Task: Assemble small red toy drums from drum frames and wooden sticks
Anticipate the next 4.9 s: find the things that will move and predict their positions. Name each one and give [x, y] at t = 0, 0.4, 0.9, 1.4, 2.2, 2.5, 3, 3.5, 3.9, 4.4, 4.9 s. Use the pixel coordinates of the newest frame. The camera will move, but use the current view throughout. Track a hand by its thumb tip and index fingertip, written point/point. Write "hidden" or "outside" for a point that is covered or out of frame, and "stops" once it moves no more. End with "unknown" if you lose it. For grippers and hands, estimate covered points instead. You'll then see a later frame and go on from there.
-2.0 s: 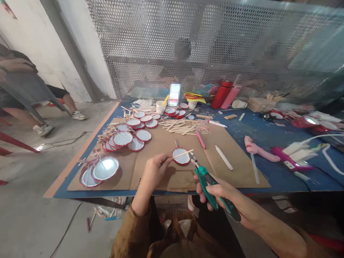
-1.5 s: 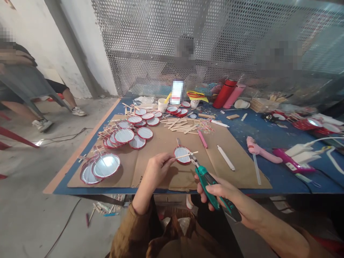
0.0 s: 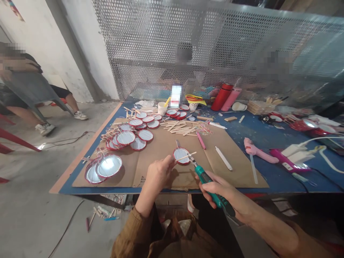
green-handled cutting pliers: [207, 181] [207, 181] [205, 178] [202, 172] [211, 163] [213, 166] [197, 177] [194, 177] [193, 178] [193, 182] [195, 186]
thin wooden stick: [185, 157] [185, 157] [185, 156] [183, 153] [173, 155] [173, 153] [175, 155] [176, 155] [176, 155] [176, 158] [178, 159]
right hand: [201, 182]/[196, 178] [202, 182]/[198, 181] [200, 184]/[196, 175] [197, 181]/[195, 171] [211, 167]/[205, 163] [210, 167]/[204, 162] [194, 181]/[185, 174] [189, 181]/[184, 176] [189, 181]/[185, 178] [189, 183]/[186, 182] [189, 188]/[187, 186]

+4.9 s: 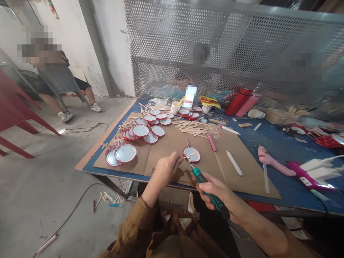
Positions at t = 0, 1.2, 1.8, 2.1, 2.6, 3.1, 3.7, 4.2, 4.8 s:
green-handled cutting pliers: [204, 182] [204, 182] [214, 174] [256, 166] [248, 142] [243, 149] [234, 151] [289, 141] [316, 174]
thin wooden stick: [188, 156] [187, 158] [177, 154] [174, 147] [174, 141] [175, 136] [184, 136] [179, 137] [186, 141]
left hand: [180, 159]/[179, 163] [181, 160]/[178, 165] [175, 153]/[173, 160] [172, 150]/[172, 153] [174, 139]/[172, 140] [172, 138]/[174, 134] [184, 138]/[180, 146] [174, 136]/[174, 144] [183, 144]/[183, 148]
right hand: [198, 183]/[195, 181] [201, 182]/[194, 182] [214, 173]/[194, 173] [218, 157]/[214, 156] [203, 141]/[204, 139] [199, 149]/[203, 138] [197, 151]/[198, 138] [228, 139]/[239, 131] [238, 146]/[231, 145]

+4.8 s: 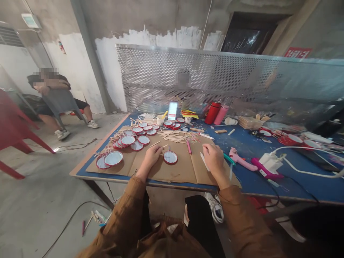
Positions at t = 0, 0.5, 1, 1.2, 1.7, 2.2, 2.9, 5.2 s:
pink hot glue gun: [240, 159] [240, 159] [240, 159] [240, 159] [240, 159] [240, 159] [238, 157] [181, 163]
right hand: [205, 148]/[202, 147] [169, 150]/[166, 151] [180, 152]/[177, 153] [192, 147]/[189, 148] [204, 143]/[202, 142] [216, 152]/[214, 153] [237, 161]/[239, 159] [180, 170]/[177, 168]

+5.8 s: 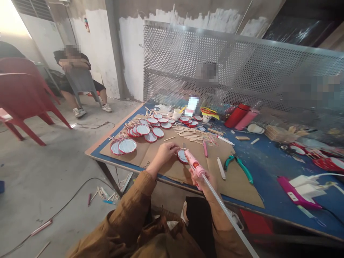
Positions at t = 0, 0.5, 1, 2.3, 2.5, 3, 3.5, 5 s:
pink hot glue gun: [196, 166] [195, 165] [195, 165] [204, 168] [232, 171] [262, 177] [258, 168] [264, 174]
right hand: [192, 175]/[189, 171] [191, 174]/[188, 171] [192, 174]/[188, 171] [199, 177]/[195, 171] [226, 180]/[222, 173] [263, 185]/[267, 182] [256, 166]/[254, 169] [177, 158]/[188, 153]

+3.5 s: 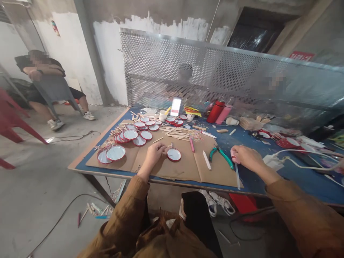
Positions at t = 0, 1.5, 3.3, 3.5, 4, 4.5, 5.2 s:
red drum frame with white face: [174, 155] [173, 155] [174, 154] [174, 154] [174, 154] [174, 155] [182, 155]
pink hot glue gun: [235, 155] [241, 160] stops
right hand: [234, 153]/[233, 156] [167, 158]/[176, 151] unknown

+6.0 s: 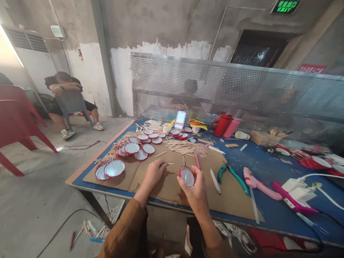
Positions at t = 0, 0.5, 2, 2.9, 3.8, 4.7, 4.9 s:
red drum frame with white face: [187, 176] [189, 176] [188, 176] [177, 183] stops
right hand: [180, 176]/[192, 166] [182, 174]/[193, 166] [182, 176]/[193, 167] [170, 186]/[181, 170] stops

